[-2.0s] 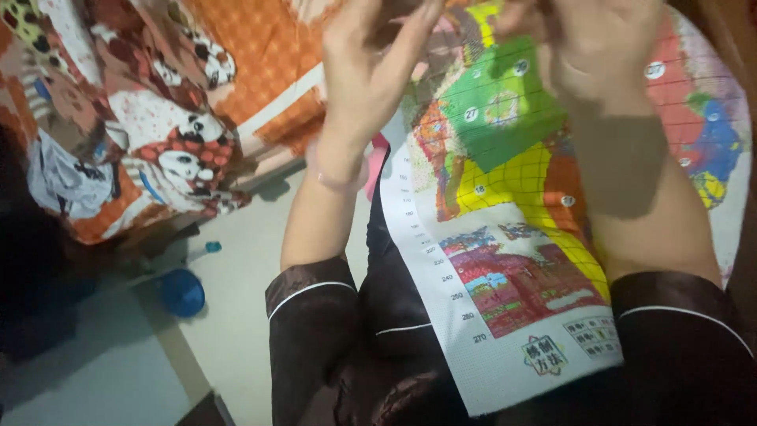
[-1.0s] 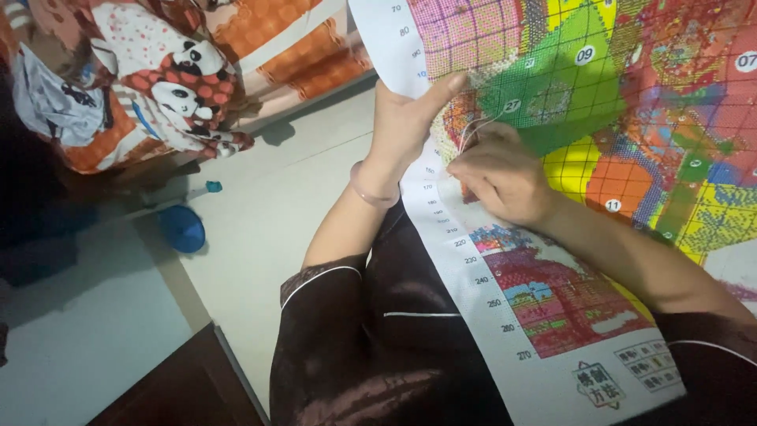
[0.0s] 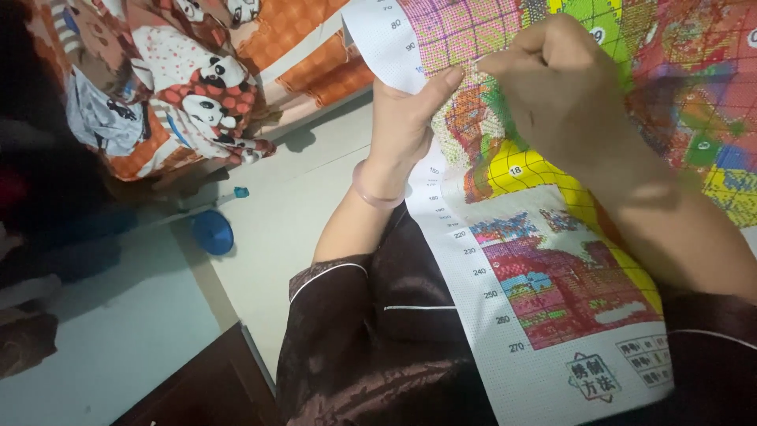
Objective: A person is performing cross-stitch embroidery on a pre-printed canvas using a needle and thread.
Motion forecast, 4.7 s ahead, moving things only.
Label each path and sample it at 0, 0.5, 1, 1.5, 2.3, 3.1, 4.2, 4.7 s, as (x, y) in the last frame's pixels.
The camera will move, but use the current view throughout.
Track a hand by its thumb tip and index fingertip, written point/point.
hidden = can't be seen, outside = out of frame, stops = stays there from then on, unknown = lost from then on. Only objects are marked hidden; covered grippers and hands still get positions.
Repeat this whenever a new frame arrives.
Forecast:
needle with white thread: (475, 63) (478, 67) (484, 66) (488, 64) (488, 65) (490, 63) (508, 62) (504, 56)
left hand: (459, 75)/(440, 33) (462, 79)/(443, 41) (468, 79)/(448, 39) (471, 75)/(454, 35) (472, 76)/(453, 30) (476, 76)/(459, 31) (486, 70)/(471, 30) (489, 68)/(474, 23)
right hand: (496, 65)/(509, 77) (517, 74)/(492, 70) (517, 73)/(505, 74) (515, 75)/(500, 63) (521, 75)/(505, 75) (525, 66)/(510, 71) (537, 52)/(521, 48) (511, 51)/(518, 46)

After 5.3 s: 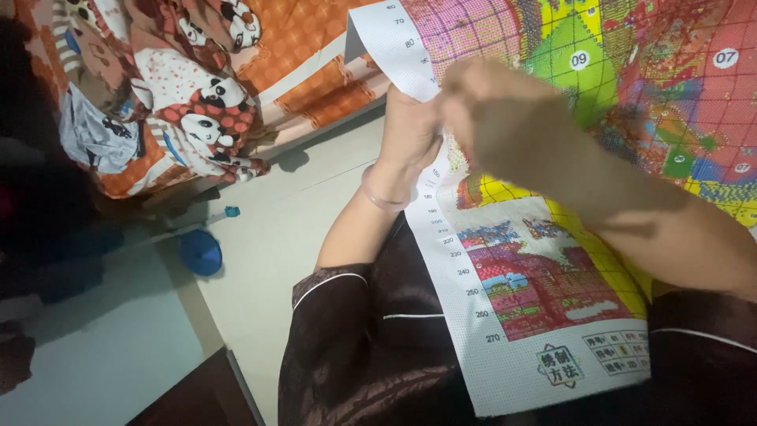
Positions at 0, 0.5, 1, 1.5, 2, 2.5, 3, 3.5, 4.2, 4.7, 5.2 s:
needle with white thread: (512, 97) (532, 110) (549, 165) (500, 120) (482, 88) (481, 90) (480, 90) (482, 89) (489, 86) (478, 84) (505, 116)
left hand: (463, 88)/(453, 68) (466, 87)/(451, 49) (466, 90)/(453, 57) (468, 93)/(457, 53) (468, 97)/(458, 59) stops
right hand: (455, 106)/(458, 109) (599, 103)/(585, 112) (628, 124)/(643, 117) (528, 100)/(522, 111) (511, 90)/(492, 85) (523, 92)/(494, 91) (519, 92)/(491, 92) (523, 85)/(506, 89) (510, 72)/(500, 71) (495, 83)/(478, 74) (467, 108)/(467, 103)

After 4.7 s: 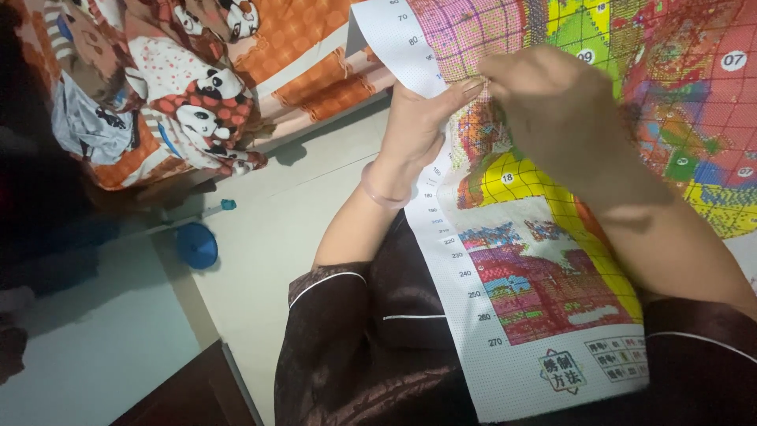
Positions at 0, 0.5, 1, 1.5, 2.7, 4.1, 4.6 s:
needle with white thread: (484, 80) (511, 114) (546, 156) (504, 110) (495, 90) (476, 91) (501, 112)
right hand: (501, 80)/(484, 71) (472, 106)/(472, 100) (656, 240)/(595, 203) (521, 106)/(521, 108) (511, 82)/(507, 84) (495, 94)/(493, 92) (479, 100)/(476, 111)

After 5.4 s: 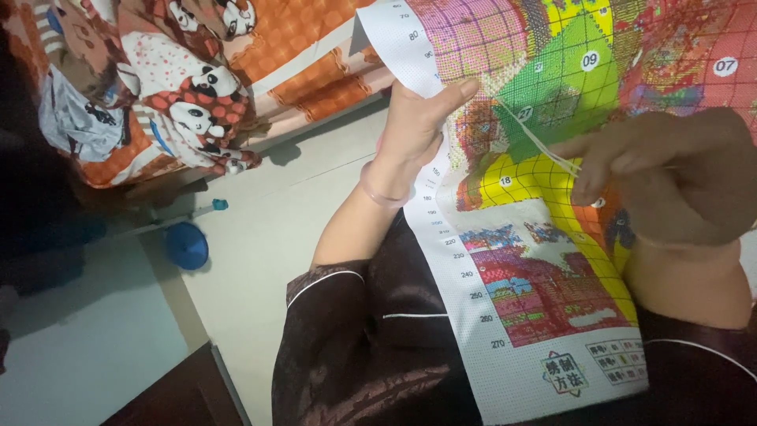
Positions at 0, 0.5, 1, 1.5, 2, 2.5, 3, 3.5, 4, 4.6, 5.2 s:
needle with white thread: (551, 154) (494, 149) (493, 91) (490, 92) (493, 89) (496, 86) (487, 89) (508, 111) (532, 135) (510, 116) (495, 93)
right hand: (634, 167)/(620, 166) (542, 152)/(533, 158) (520, 90)/(504, 86) (524, 97)/(500, 89) (512, 81)/(512, 80) (523, 76)/(508, 75) (502, 82)/(491, 75) (479, 102)/(478, 113) (592, 155)/(566, 166) (536, 97)/(526, 102) (524, 94)/(505, 87)

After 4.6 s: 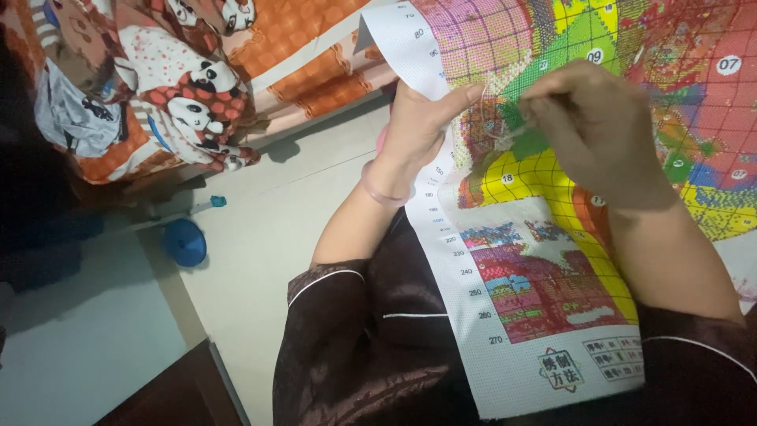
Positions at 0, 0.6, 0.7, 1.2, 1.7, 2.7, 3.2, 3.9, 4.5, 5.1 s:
needle with white thread: (512, 112) (497, 89) (497, 89) (501, 85) (503, 85) (541, 92) (563, 95) (521, 97) (500, 92) (498, 91)
right hand: (539, 93)/(529, 98) (527, 90)/(508, 83) (527, 90)/(507, 85) (520, 78)/(512, 82) (525, 81)/(514, 76) (477, 102)/(492, 109) (647, 29)/(626, 42) (540, 87)/(535, 87) (529, 92)/(511, 92) (530, 93)/(509, 92)

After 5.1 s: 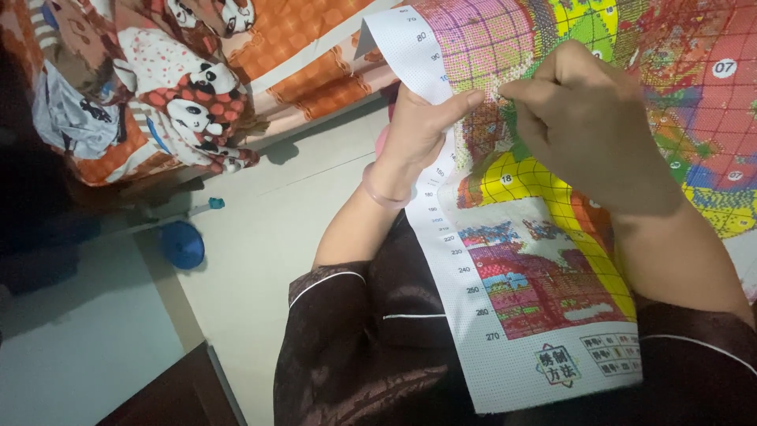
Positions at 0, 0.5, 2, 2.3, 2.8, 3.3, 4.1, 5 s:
needle with white thread: (496, 92) (504, 89) hidden (507, 102) (558, 122) (502, 83) (506, 64) (515, 55)
left hand: (481, 97)/(470, 50) (485, 97)/(478, 54) (486, 98)/(478, 61) (485, 94)/(475, 49) (482, 90)/(472, 56) (481, 90)/(471, 44) (488, 65)/(477, 21) (493, 60)/(484, 15)
right hand: (527, 95)/(506, 93) (523, 81)/(518, 79) (465, 115)/(477, 118) (523, 94)/(527, 97) (625, 153)/(621, 142) (525, 79)/(518, 76) (540, 64)/(522, 60) (541, 45)/(529, 44)

